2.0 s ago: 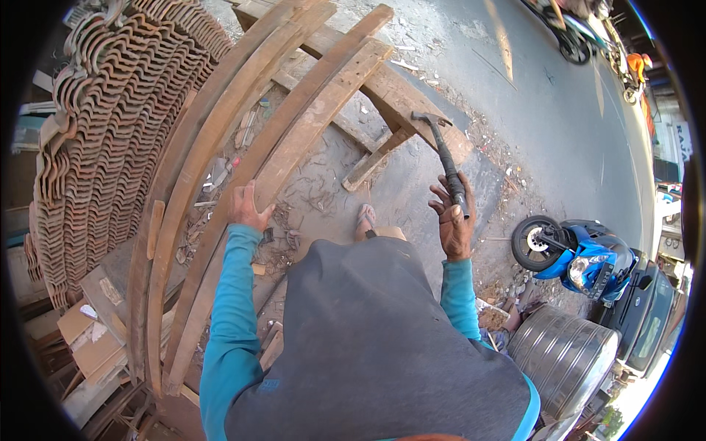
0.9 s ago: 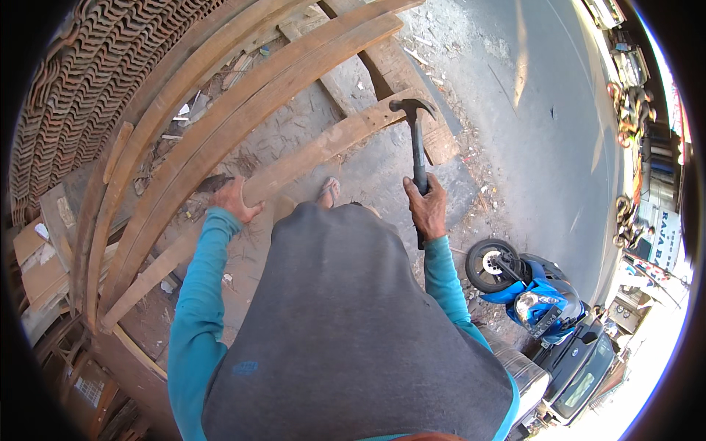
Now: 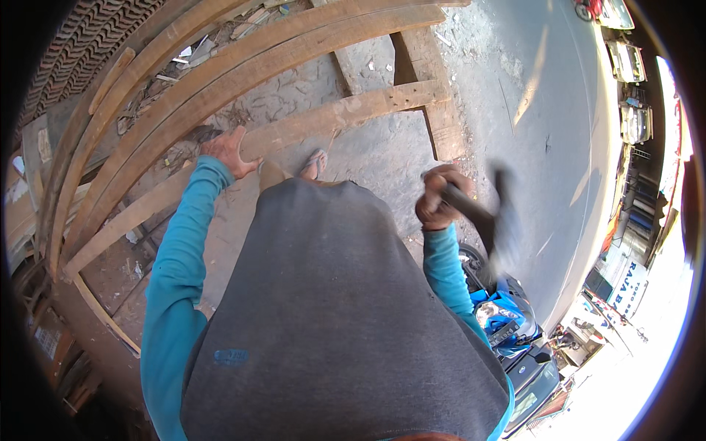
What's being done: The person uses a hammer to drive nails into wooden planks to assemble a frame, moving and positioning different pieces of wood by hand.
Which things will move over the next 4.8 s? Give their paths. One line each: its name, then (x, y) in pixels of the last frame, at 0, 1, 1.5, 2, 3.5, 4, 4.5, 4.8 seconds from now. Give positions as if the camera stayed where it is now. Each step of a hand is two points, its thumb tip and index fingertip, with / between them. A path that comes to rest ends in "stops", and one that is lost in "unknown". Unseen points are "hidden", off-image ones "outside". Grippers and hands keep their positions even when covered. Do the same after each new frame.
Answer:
claw hammer: (481, 216) (461, 197) (456, 187) (518, 237) (489, 116) (415, 130) (421, 133) (495, 213)
right hand: (427, 174)/(437, 172) (415, 164)/(427, 165) (415, 163)/(427, 167) (456, 183)/(463, 176) (457, 156)/(456, 165) (401, 160)/(411, 171) (411, 146)/(420, 152) (450, 163)/(455, 160)

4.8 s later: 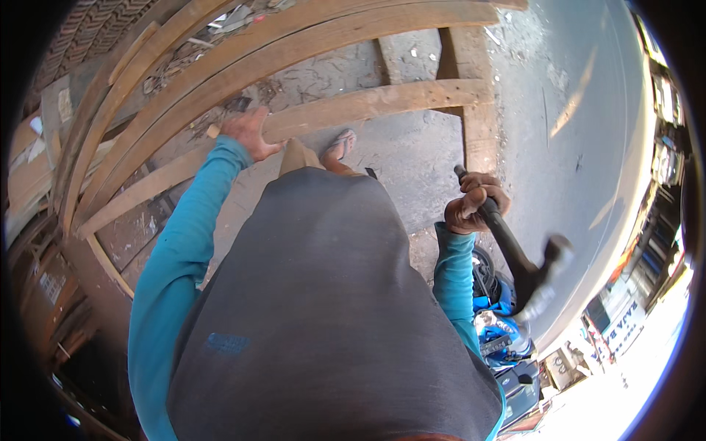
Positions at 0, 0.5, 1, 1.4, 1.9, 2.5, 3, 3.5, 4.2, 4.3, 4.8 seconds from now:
claw hammer: (512, 249) (442, 154) (440, 157) (435, 158) (422, 169) (392, 183) (373, 188) (368, 237) (375, 210) (377, 205) (452, 193)
long wooden plank: (279, 126) (230, 146) (203, 159) (209, 151) (188, 161) (130, 221) (162, 120) (271, 119) (231, 137) (231, 139) (282, 111)
left hand: (273, 142)/(258, 116) (291, 147)/(277, 114) (206, 175)/(228, 168) (155, 162)/(169, 160) (105, 214)/(114, 191) unknown
right hand: (478, 187)/(484, 183) (421, 167)/(427, 172) (416, 156)/(415, 169) (415, 153)/(415, 168) (403, 165)/(402, 173) (376, 185)/(376, 195) (358, 203)/(362, 201) (354, 236)/(352, 243) (358, 218)/(361, 227) (359, 216)/(364, 223) (435, 195)/(433, 204)

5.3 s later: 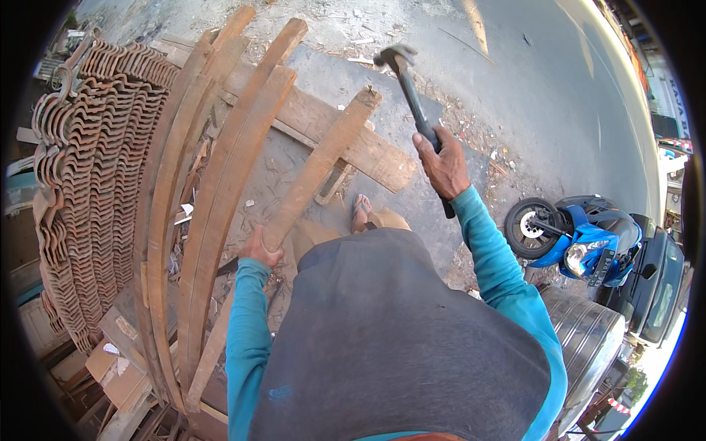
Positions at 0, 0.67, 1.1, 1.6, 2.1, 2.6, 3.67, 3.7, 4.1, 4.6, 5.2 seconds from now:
claw hammer: (417, 112) (512, 36) (456, 88) (434, 136) (459, 142) (438, 162) (539, 43) (556, 48) (460, 90) (448, 106) (453, 95)
long wooden plank: (278, 226) (283, 233) (287, 229) (275, 258) (269, 269) (282, 228) stops
left hand: (283, 252)/(263, 226) (284, 252)/(266, 228) (286, 255)/(269, 231) (300, 252)/(280, 224) (311, 251)/(299, 216) (309, 229)/(289, 193) (325, 195)/(305, 180) (325, 195)/(305, 180) (326, 197)/(306, 183) (323, 190)/(302, 176) (328, 199)/(308, 182)
right hand: (416, 137)/(425, 139) (475, 77)/(470, 82) (449, 112)/(454, 125) (428, 153)/(437, 148) (454, 155)/(462, 161) (431, 175)/(445, 177) (499, 79)/(499, 73) (510, 70)/(510, 62) (452, 113)/(459, 116) (448, 127)/(458, 132) (454, 121)/(461, 126)

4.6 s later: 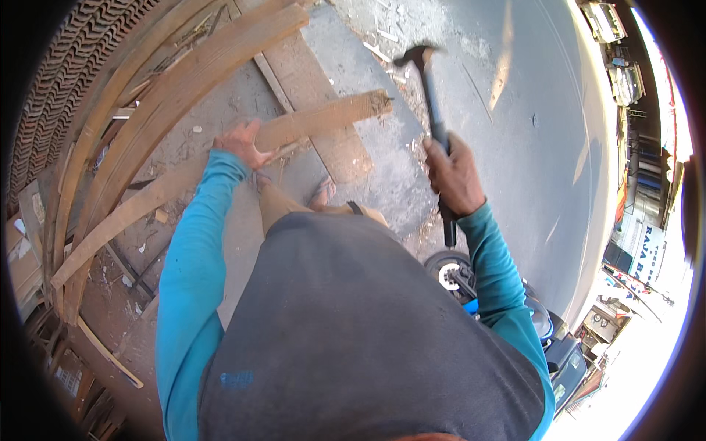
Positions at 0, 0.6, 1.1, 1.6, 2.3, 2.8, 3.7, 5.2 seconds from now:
claw hammer: (437, 125) (450, 116) (412, 154) (420, 145) (447, 123) (417, 135) (524, 151) (531, 78)
left hand: (268, 146)/(255, 122) (268, 158)/(257, 132) (268, 144)/(253, 120) (267, 153)/(252, 122) (264, 153)/(250, 122) (265, 135)/(249, 105) (264, 147)/(248, 123) (266, 143)/(252, 121)
right hand: (426, 143)/(432, 154) (436, 140)/(439, 150) (405, 166)/(413, 170) (413, 161)/(424, 162) (430, 148)/(433, 151) (408, 151)/(411, 155) (468, 138)/(466, 137) (511, 85)/(505, 89)

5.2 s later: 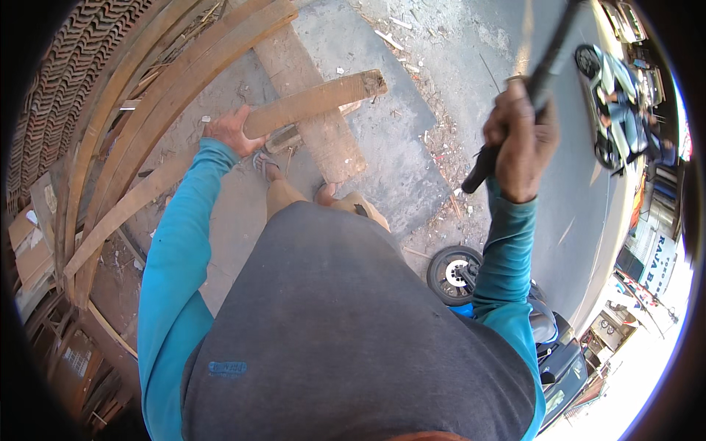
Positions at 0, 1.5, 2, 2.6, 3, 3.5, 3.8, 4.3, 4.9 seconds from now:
claw hammer: (541, 77) (415, 136) (402, 132) (394, 149) (380, 144) (344, 175) (363, 174) (381, 149) (378, 95)
long wooden plank: (199, 154) (188, 154) (193, 147) (135, 189) (125, 193) (139, 126) (144, 135) (140, 167) (159, 151)
left hand: (262, 138)/(247, 116) (262, 136)/(247, 114) (265, 131)/(249, 110) (274, 132)/(262, 102) (271, 137)/(275, 99) (242, 131)/(248, 112) (241, 133)/(245, 121) (221, 156)/(220, 131) (215, 153)/(212, 135)
right hand: (515, 85)/(509, 90) (401, 152)/(408, 159) (402, 141)/(410, 151) (385, 172)/(392, 181) (374, 173)/(395, 169) (340, 188)/(355, 172) (382, 175)/(367, 153) (430, 152)/(420, 151) (471, 91)/(446, 96)

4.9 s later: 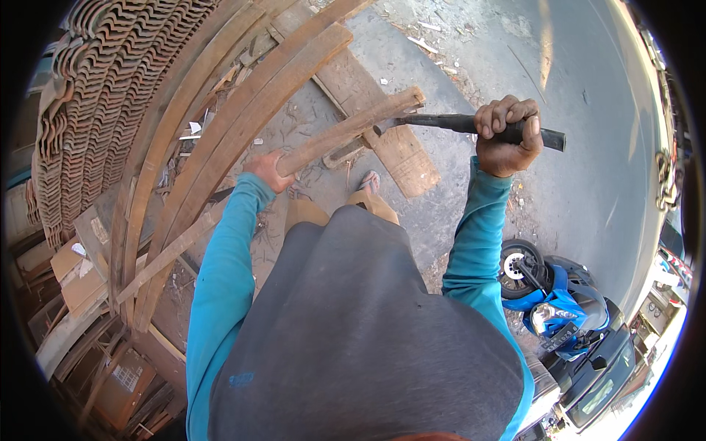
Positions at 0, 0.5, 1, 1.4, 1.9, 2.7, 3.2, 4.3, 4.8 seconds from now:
claw hammer: (461, 123) (454, 115) (421, 123) (412, 125) (317, 183) (256, 268) (274, 257) (453, 81) (407, 74)
long wooden plank: (249, 184) (234, 190) (241, 188) (239, 189) (221, 188) (196, 224) (200, 238) (246, 185) (233, 181)
left hand: (292, 177)/(285, 160) (298, 175)/(289, 161) (296, 175)/(287, 160) (304, 174)/(293, 158) (306, 170)/(294, 153) (295, 165)/(304, 161) (275, 158)/(276, 140) (274, 187)/(258, 157) (275, 185)/(258, 163)
right hand: (535, 118)/(515, 120) (543, 110)/(515, 112) (462, 112)/(458, 129) (469, 106)/(454, 125) (305, 188)/(317, 201) (245, 295)/(275, 287) (254, 269)/(282, 263) (512, 34)/(504, 61) (408, 10)/(417, 43)

